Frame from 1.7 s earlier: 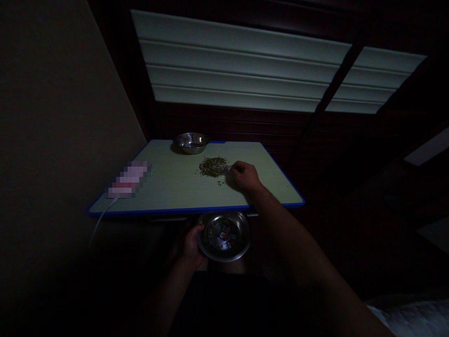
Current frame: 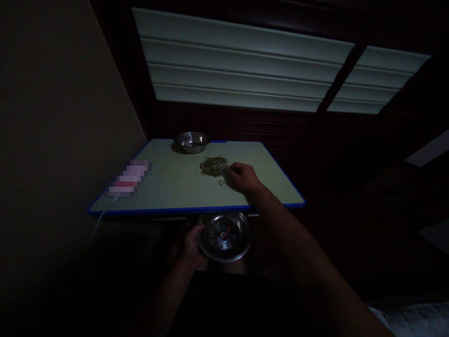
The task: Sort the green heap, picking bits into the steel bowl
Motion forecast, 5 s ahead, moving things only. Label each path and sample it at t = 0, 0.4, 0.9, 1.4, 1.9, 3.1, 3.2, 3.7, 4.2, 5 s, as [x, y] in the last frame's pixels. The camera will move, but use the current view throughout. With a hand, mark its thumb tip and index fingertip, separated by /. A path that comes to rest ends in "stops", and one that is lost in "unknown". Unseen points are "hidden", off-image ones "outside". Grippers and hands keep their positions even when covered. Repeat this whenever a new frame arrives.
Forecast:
clear plastic scraper: [224, 171] [225, 171] [223, 173] [226, 170] [224, 171] [222, 174] [223, 173] [222, 172] [221, 173] [218, 182]
right hand: [229, 173]/[227, 173] [229, 173]/[226, 173] [228, 174]/[226, 175] [231, 171]/[228, 171] [230, 172]/[227, 172] [228, 174]/[225, 174] [228, 174]/[224, 174] [226, 173]/[222, 173] [224, 176]/[220, 176] [223, 182]/[220, 181]

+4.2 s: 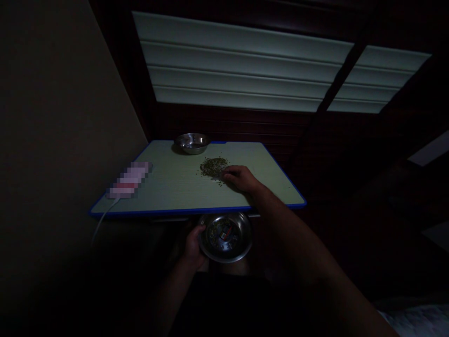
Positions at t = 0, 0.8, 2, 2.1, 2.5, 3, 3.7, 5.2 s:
clear plastic scraper: [221, 174] [218, 183] [220, 191] [220, 192] [218, 199] [219, 202] [223, 176] [228, 170]
right hand: [224, 176]/[221, 177] [223, 183]/[221, 182] [223, 190]/[225, 187] [222, 191]/[224, 189] [221, 198]/[223, 195] [222, 200]/[223, 197] [229, 178]/[232, 176] [235, 172]/[231, 171]

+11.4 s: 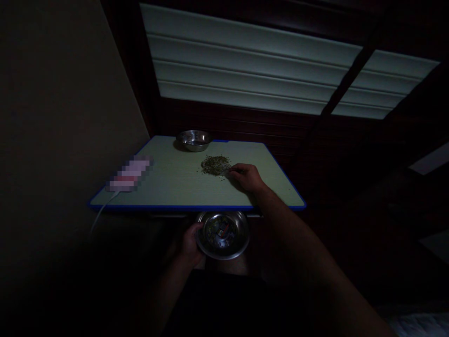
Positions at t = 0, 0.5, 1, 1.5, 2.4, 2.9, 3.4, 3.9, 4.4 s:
clear plastic scraper: [225, 171] [226, 171] [224, 172] [224, 175] [223, 180] [219, 193] [218, 198] [219, 198] [219, 173]
right hand: [230, 173]/[227, 172] [231, 172]/[229, 172] [229, 175]/[227, 174] [230, 174]/[229, 175] [229, 182]/[227, 177] [224, 193]/[218, 188] [224, 198]/[217, 192] [226, 199]/[220, 194] [227, 176]/[227, 174]

